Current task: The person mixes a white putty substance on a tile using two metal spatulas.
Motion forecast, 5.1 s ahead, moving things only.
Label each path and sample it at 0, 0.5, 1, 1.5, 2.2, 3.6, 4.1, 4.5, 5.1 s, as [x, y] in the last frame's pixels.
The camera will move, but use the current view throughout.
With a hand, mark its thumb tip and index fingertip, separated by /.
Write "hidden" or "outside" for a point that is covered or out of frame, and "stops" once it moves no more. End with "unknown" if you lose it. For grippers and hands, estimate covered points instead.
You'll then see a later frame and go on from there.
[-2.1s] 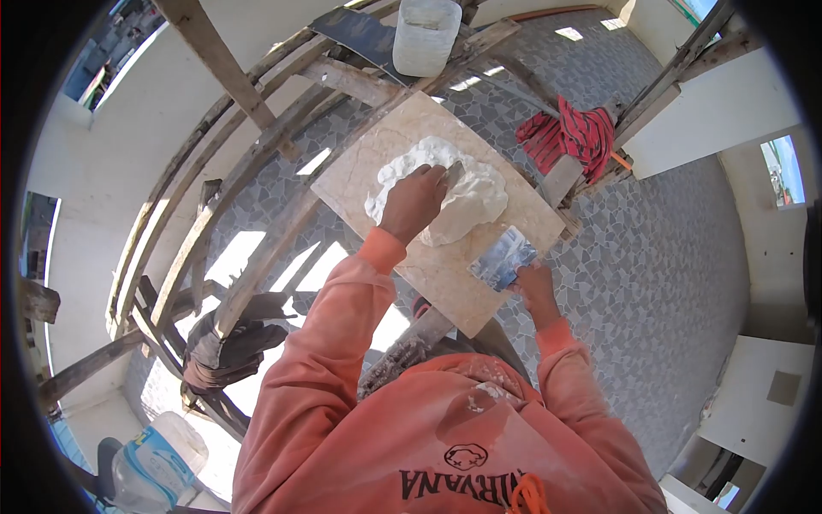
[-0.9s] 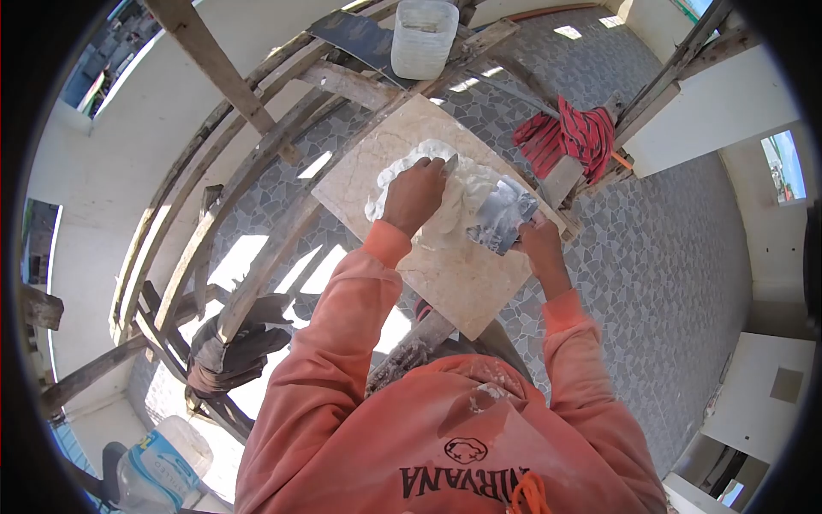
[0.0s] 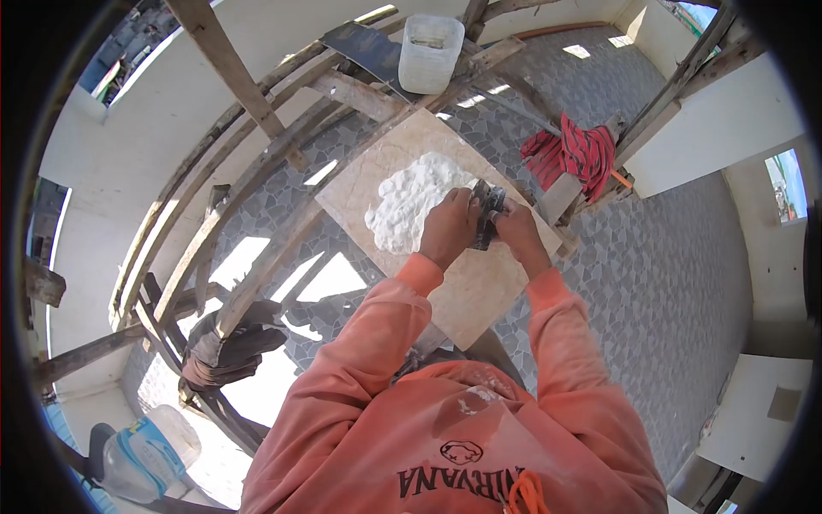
metal spatula: [478, 199] [436, 185] [448, 205] [472, 189] [471, 253] [509, 322] [515, 322] [489, 301] [460, 196]
metal spatula: [491, 216] [530, 214] [498, 192] [494, 195] [398, 136] [363, 156] [352, 240] [423, 233] [448, 179]
mound of white putty: [421, 203] [421, 203] [469, 188] [465, 203] [465, 203] [465, 203] [454, 222] [483, 215] [460, 229]
left hand: [475, 200]/[469, 199] [432, 192]/[425, 190] [445, 202]/[436, 208] [467, 184]/[457, 184] [454, 263]/[461, 270] [501, 361]/[496, 350] [510, 356]/[516, 347] [476, 329]/[474, 321] [466, 200]/[460, 207]
right hand: [492, 213]/[488, 204] [545, 211]/[538, 202] [503, 185]/[494, 181] [498, 187]/[487, 183] [392, 121]/[379, 124] [362, 147]/[352, 153] [348, 227]/[345, 242] [410, 210]/[409, 233] [456, 168]/[450, 166]

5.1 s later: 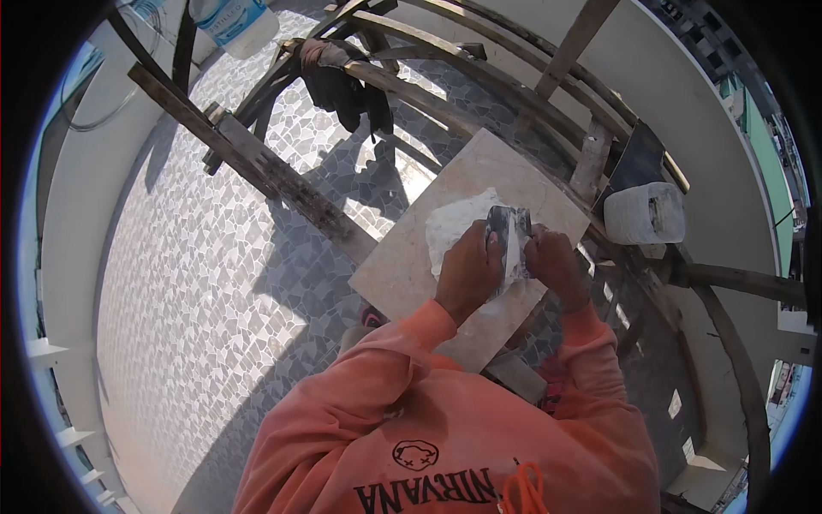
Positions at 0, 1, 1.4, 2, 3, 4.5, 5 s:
metal spatula: [498, 231] [473, 244] [482, 241] [485, 242] [449, 241] [483, 269] [481, 265]
metal spatula: [519, 239] [547, 236] [547, 239] [521, 255] [515, 234] [524, 277] [539, 276]
mound of white putty: [465, 235] [500, 249] [505, 252] [491, 239] [489, 254] [491, 250] [497, 254]
left hand: [495, 237]/[488, 234] [467, 232]/[460, 230] [477, 231]/[469, 231] [484, 234]/[476, 232] [438, 228]/[431, 228] [482, 259]/[475, 254] [479, 267]/[473, 261]
right hand: [531, 245]/[533, 241] [557, 234]/[553, 229] [555, 241]/[552, 234] [546, 259]/[542, 245] [536, 243]/[523, 227] [533, 272]/[528, 264] [554, 278]/[555, 263]

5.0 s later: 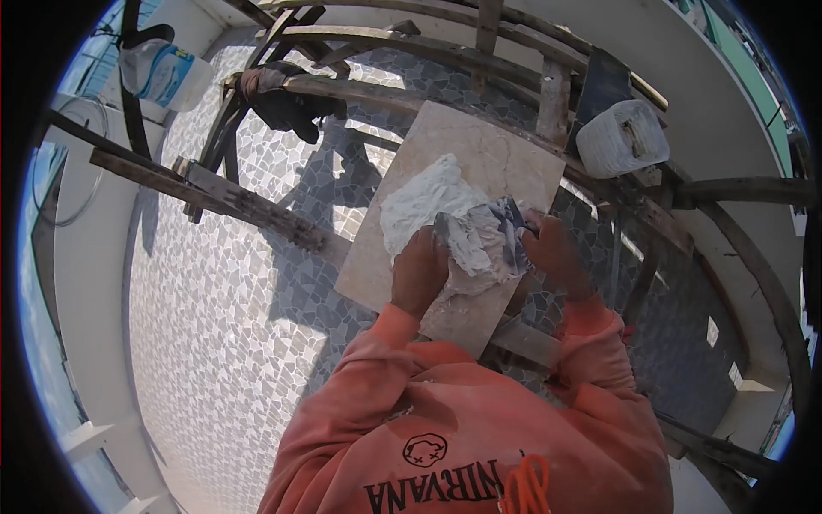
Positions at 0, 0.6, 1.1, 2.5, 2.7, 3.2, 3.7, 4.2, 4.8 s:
metal spatula: [443, 239] [403, 253] [399, 253] [407, 255] [411, 253] [435, 259] [416, 252] [374, 250] [375, 252]
metal spatula: [511, 234] [515, 229] [499, 293] [528, 235] [502, 236] [466, 249] [525, 223] [466, 231] [483, 227]
mound of white putty: [451, 224] [449, 235] [449, 235] [449, 235] [451, 236] [443, 218] [444, 232] [432, 236] [424, 242]
left hand: [441, 242]/[434, 238] [396, 244]/[389, 238] [387, 244]/[383, 240] [399, 243]/[391, 240] [403, 241]/[395, 238] [427, 248]/[420, 246] [411, 244]/[404, 242] [360, 240]/[357, 244] [360, 243]/[356, 245]
right hand: [527, 232]/[526, 217] [536, 235]/[530, 215] [509, 296]/[511, 293] [541, 229]/[542, 221] [507, 229]/[499, 223] [474, 265]/[473, 254] [541, 217]/[540, 204] [481, 236]/[470, 224] [497, 224]/[495, 215]

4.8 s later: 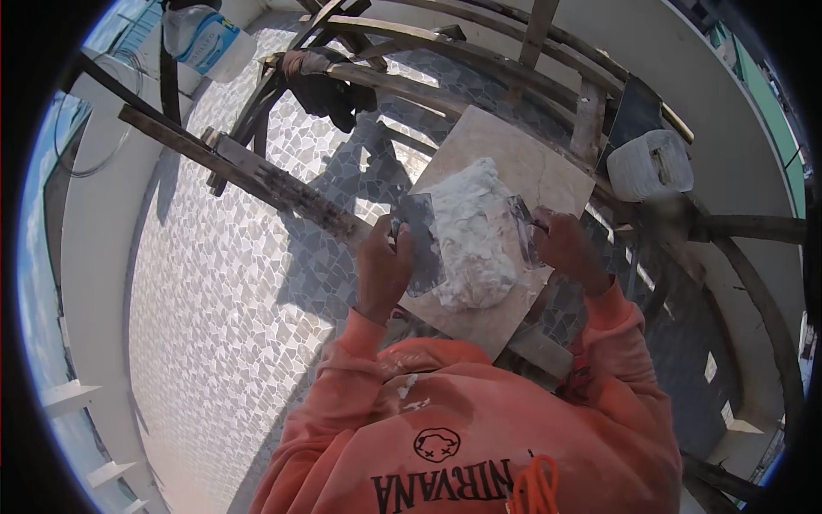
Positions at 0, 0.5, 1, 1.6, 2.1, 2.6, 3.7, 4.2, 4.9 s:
metal spatula: [417, 240] [480, 237] [454, 258] [398, 265] [364, 252] [455, 229] [491, 209] [490, 196] [456, 211]
metal spatula: [521, 230] [500, 255] [448, 144] [392, 205] [443, 240] [516, 215] [555, 274] [466, 232] [499, 252]
mound of white putty: [471, 235] [448, 218] [448, 218] [458, 245] [465, 253] [486, 237] [473, 244] stops
left hand: [405, 228]/[399, 231] [474, 233]/[467, 227] [445, 268]/[437, 259] [377, 273]/[379, 264] [333, 256]/[342, 249] [449, 232]/[440, 228] [470, 213]/[476, 203] [477, 204]/[467, 202] [435, 195]/[443, 193]
right hand: [536, 228]/[533, 220] [518, 253]/[518, 244] [470, 130]/[448, 124] [403, 188]/[392, 197] [463, 225]/[456, 233] [536, 224]/[531, 215] [570, 309]/[583, 294] [443, 272]/[459, 256] [492, 290]/[508, 275]

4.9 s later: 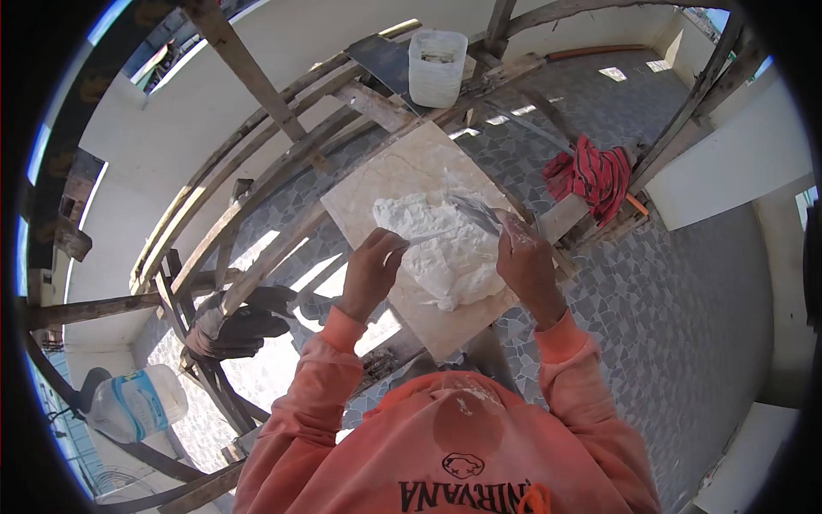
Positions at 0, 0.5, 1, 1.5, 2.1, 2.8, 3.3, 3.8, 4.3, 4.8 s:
metal spatula: [424, 239] [408, 238] [404, 221] [400, 213] [404, 235] [428, 208] [454, 204] [436, 194] [412, 208] [398, 196]
metal spatula: [475, 213] [453, 230] [449, 235] [455, 243] [444, 208] [463, 224] [472, 212] [457, 240] [471, 240] [411, 234]
left hand: [402, 252]/[404, 244] [387, 250]/[394, 242] [388, 233]/[390, 225] [387, 231]/[393, 224] [385, 250]/[393, 243] [425, 214]/[419, 203] [455, 217]/[450, 206] [434, 206]/[430, 197] [407, 205]/[403, 198] [391, 189]/[385, 187]
right hand: [504, 231]/[497, 212] [491, 253]/[479, 234] [495, 268]/[480, 252] [496, 269]/[474, 247] [473, 222]/[461, 209] [474, 219]/[475, 214] [471, 229]/[471, 228] [472, 248]/[475, 243] [491, 242]/[492, 236] [443, 282]/[437, 262]

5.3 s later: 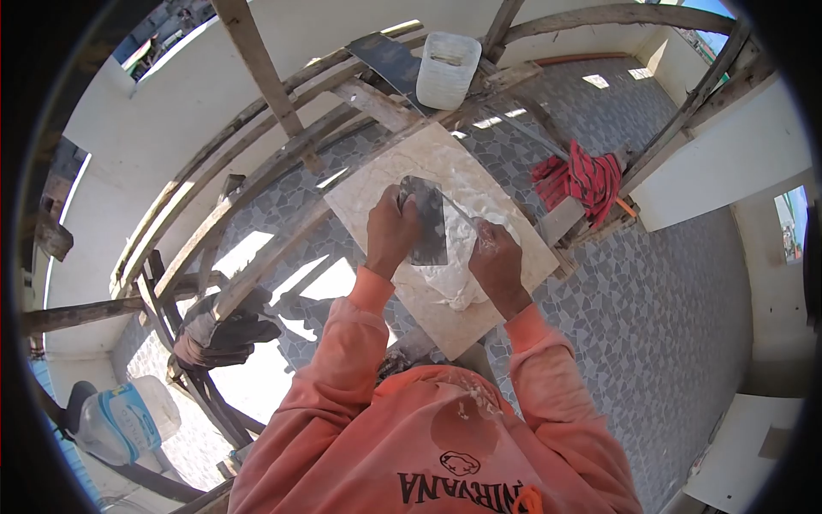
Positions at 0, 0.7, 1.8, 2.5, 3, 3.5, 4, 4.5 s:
metal spatula: [425, 221] [457, 219] [459, 201] [431, 200] [418, 225] [426, 234] [424, 253] [440, 275]
metal spatula: [459, 212] [486, 212] [478, 232] [491, 236] [477, 252] [479, 214] [491, 220] [471, 243]
left hand: [413, 197]/[405, 196] [455, 235]/[446, 225] [455, 213]/[446, 199] [416, 207]/[412, 196] [407, 246]/[411, 240] [403, 245]/[404, 234] [407, 233]/[415, 240] [442, 241]/[452, 248]
right hand: [479, 236]/[478, 220] [488, 227]/[499, 225] [485, 241]/[490, 235] [506, 258]/[505, 240] [513, 271]/[500, 252] [501, 220]/[499, 211] [510, 204]/[496, 206] [484, 226]/[476, 238]

